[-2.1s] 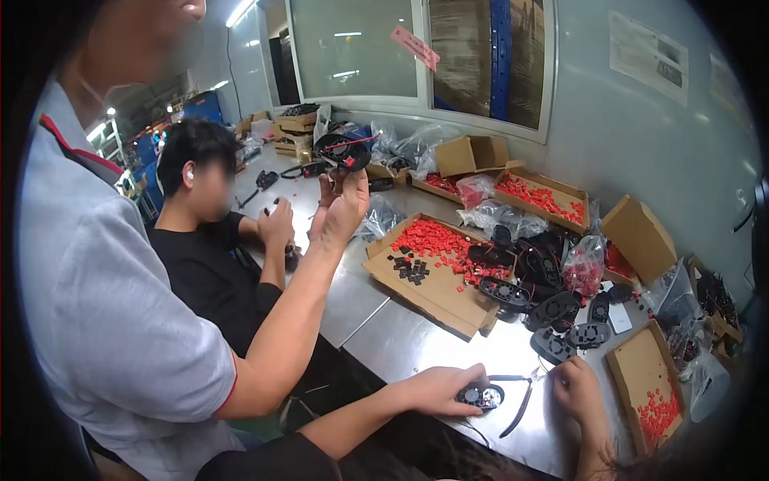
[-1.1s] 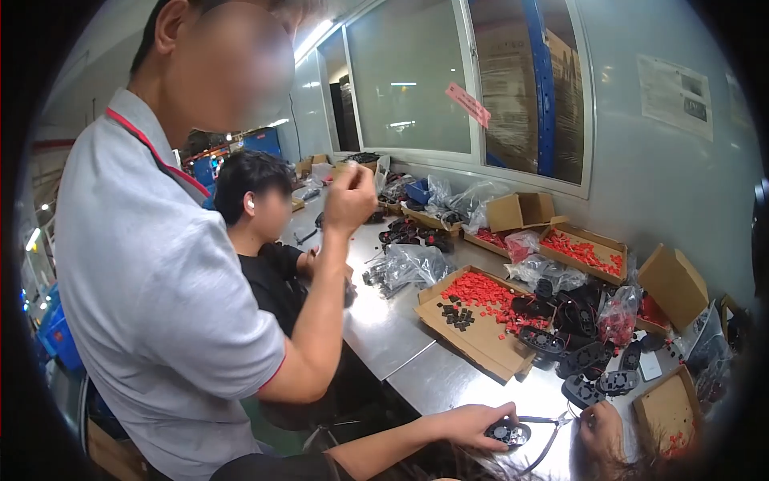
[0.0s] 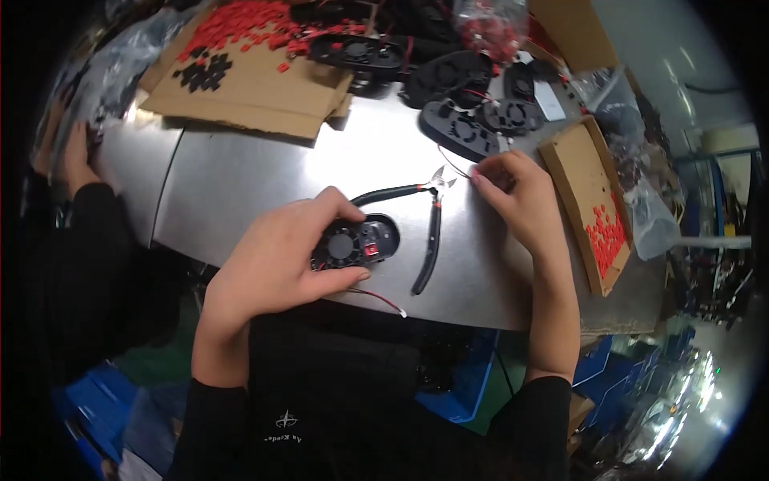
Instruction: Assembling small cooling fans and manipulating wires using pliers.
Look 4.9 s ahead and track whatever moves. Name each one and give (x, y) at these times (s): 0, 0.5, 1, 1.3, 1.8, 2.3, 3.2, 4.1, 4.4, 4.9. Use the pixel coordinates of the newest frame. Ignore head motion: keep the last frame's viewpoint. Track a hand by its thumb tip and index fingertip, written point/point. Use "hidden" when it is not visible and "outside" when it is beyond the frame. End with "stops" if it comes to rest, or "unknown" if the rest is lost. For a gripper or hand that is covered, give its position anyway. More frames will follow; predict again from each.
small red plastic clip: (473, 176) (376, 252) (377, 251) (396, 246) (433, 234) (478, 238) (381, 250) (382, 247) (428, 224) (410, 209)
right hand: (476, 177)/(483, 171) (396, 257)/(386, 240) (399, 255)/(391, 240) (411, 248)/(396, 233) (439, 245)/(438, 230) (488, 245)/(491, 230) (398, 259)/(389, 242) (400, 252)/(395, 237) (440, 225)/(442, 211) (424, 220)/(422, 202)

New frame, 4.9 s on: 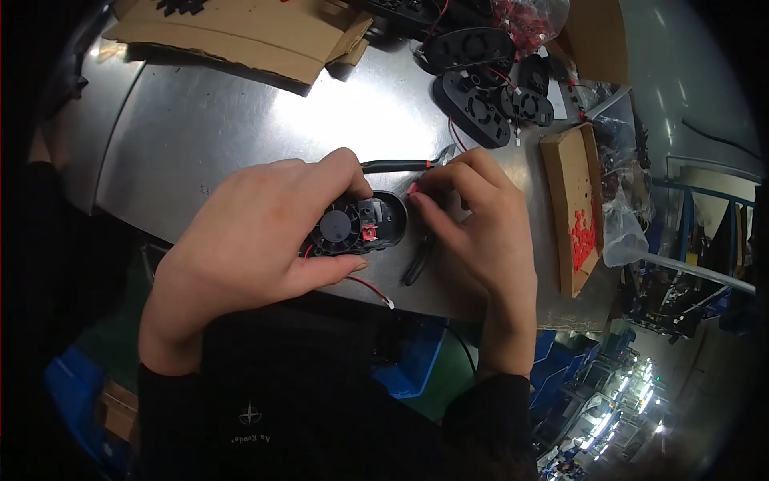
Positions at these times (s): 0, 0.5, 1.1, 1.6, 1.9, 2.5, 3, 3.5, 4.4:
black-handled cutting pliers: (421, 172) (421, 172) (421, 172) (421, 172) (421, 172) (421, 172) (421, 172) (421, 172) (458, 210)
small red plastic clip: (412, 189) (378, 235) (380, 233) (376, 233) (380, 234) (385, 242) (376, 238) stops
left hand: (346, 263)/(343, 196) (353, 259)/(351, 194) (357, 259)/(354, 194) (352, 258)/(349, 196) (357, 260)/(354, 197) (359, 267)/(355, 205) (353, 256)/(352, 195) stops
right hand: (425, 203)/(428, 184) (393, 245)/(390, 221) (399, 247)/(395, 223) (392, 245)/(389, 223) (394, 246)/(394, 223) (397, 255)/(404, 235) (407, 230)/(401, 214) (400, 256)/(385, 241) (450, 250)/(453, 150)

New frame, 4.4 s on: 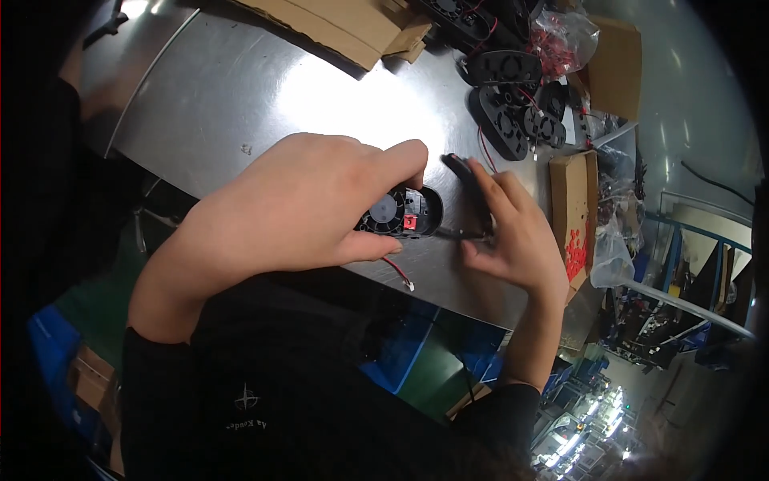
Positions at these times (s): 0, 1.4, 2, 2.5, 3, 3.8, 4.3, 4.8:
black oval fan housing with wires: (398, 212) (406, 221) (405, 220) (409, 224) (409, 227) (409, 225) (396, 227) (406, 208)
black-handled cutting pliers: (478, 210) (454, 243) (454, 225) (451, 224) (443, 228) (486, 200) (484, 207) (509, 214)
left hand: (383, 242)/(394, 182) (380, 240)/(408, 193) (386, 240)/(408, 191) (383, 242)/(408, 195) (387, 244)/(410, 196) (388, 247)/(398, 199) (384, 248)/(403, 192) (394, 232)/(408, 177)
right hand: (462, 249)/(477, 157) (583, 389)/(540, 232) (607, 350)/(532, 193) (613, 362)/(538, 195) (603, 375)/(526, 193) (620, 212)/(539, 239) (604, 268)/(526, 288) (644, 317)/(570, 175)

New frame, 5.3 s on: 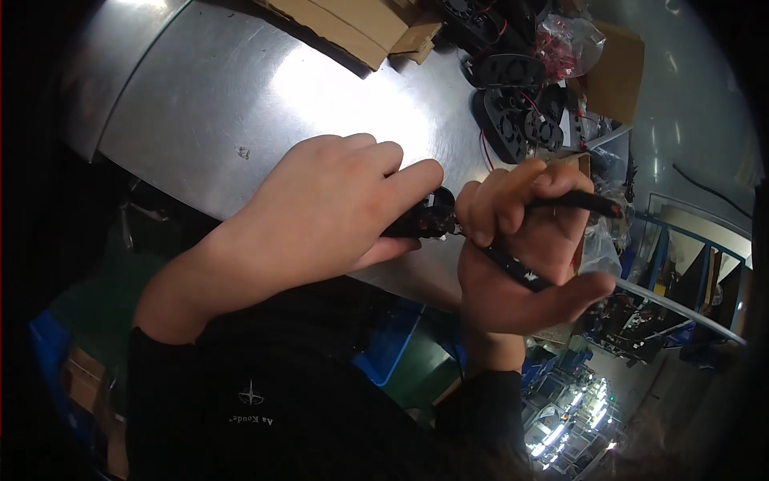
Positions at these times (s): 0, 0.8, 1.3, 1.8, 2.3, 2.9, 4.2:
black oval fan housing with wires: (415, 216) (423, 218) (430, 220) (431, 225) (429, 216) (509, 165) (457, 205)
black-handled cutting pliers: (502, 234) (499, 259) (518, 257) (513, 292) (578, 268) (528, 198) (490, 193)
small red plastic clip: (424, 225) (432, 224) (437, 233) (436, 228) (436, 224) (490, 190) (442, 187)
left hand: (399, 236)/(412, 187) (407, 239)/(421, 194) (405, 248)/(443, 195) (402, 253)/(446, 200) (408, 236)/(441, 196) (483, 192)/(581, 148) (436, 229)/(444, 167)
right hand: (631, 304)/(543, 176) (595, 368)/(569, 226) (603, 368)/(573, 232) (555, 392)/(502, 304) (582, 302)/(590, 239) (519, 178)/(500, 156) (472, 198)/(483, 167)

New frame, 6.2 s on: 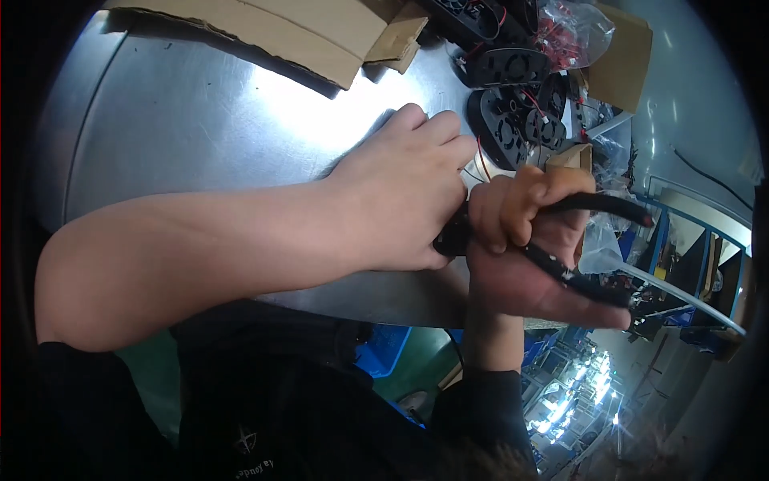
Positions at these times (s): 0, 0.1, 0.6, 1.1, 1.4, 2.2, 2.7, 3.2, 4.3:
black-handled cutting pliers: (529, 238) (523, 234) (529, 257) (540, 250) (549, 250) (580, 219) (555, 289) (545, 294) (557, 253)
left hand: (442, 246)/(430, 199) (436, 243)/(425, 202) (433, 235)/(424, 199) (432, 234)/(425, 201) (426, 243)/(431, 209) (434, 256)/(451, 207) (433, 248)/(422, 196) (435, 247)/(422, 195) (436, 231)/(428, 196)
right hand: (627, 347)/(546, 203) (618, 349)/(562, 164) (619, 384)/(621, 249) (658, 341)/(588, 251) (660, 284)/(581, 291) (678, 233)/(593, 285) (608, 377)/(587, 293) (596, 394)/(586, 314) (650, 335)/(601, 222)

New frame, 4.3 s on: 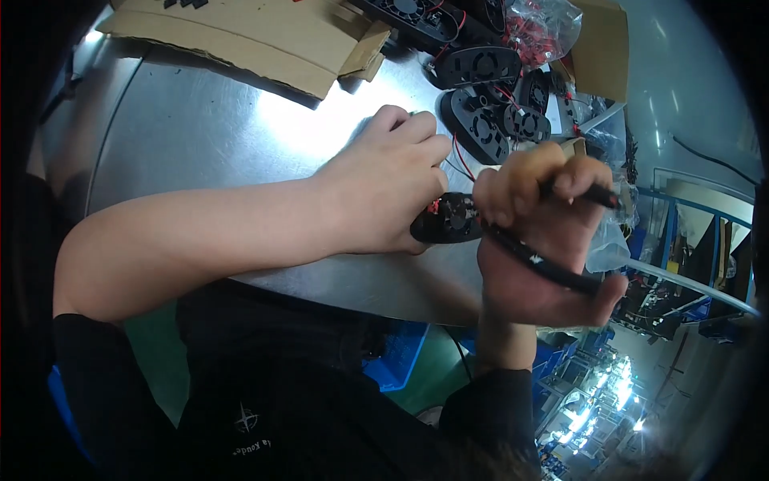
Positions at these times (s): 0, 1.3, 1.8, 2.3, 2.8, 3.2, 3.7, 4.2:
black-handled cutting pliers: (523, 225) (518, 279) (524, 252) (509, 242) (479, 276) (459, 280) (529, 264) (518, 259)
right hand: (640, 304)/(567, 191) (575, 410)/(563, 295) (616, 348)/(570, 240) (616, 330)/(541, 217) (505, 394)/(495, 284) (452, 402)/(470, 301) (607, 361)/(565, 271) (605, 354)/(564, 264)

